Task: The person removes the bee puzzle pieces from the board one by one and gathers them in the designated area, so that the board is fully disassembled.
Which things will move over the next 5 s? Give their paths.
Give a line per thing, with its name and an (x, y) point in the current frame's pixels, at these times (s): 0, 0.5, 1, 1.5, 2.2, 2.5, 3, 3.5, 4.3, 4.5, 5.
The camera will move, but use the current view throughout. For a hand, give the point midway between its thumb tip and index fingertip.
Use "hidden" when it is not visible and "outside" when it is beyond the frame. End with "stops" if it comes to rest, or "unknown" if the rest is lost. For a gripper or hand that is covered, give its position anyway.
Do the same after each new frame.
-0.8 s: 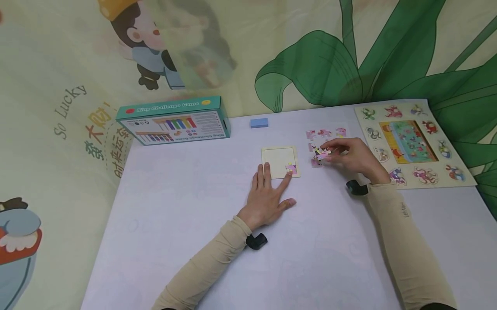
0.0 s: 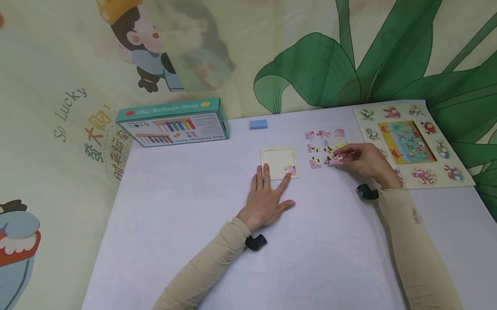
pink bee puzzle corner piece: (290, 170) (290, 170) (290, 170) (290, 170) (291, 171) (291, 170) (291, 169) (292, 169) (312, 160) (323, 157) (346, 156)
right hand: (336, 158) (336, 159) (335, 161) (330, 158) (292, 168) (290, 170) (290, 171) (290, 171) (312, 160) (324, 158) (344, 155)

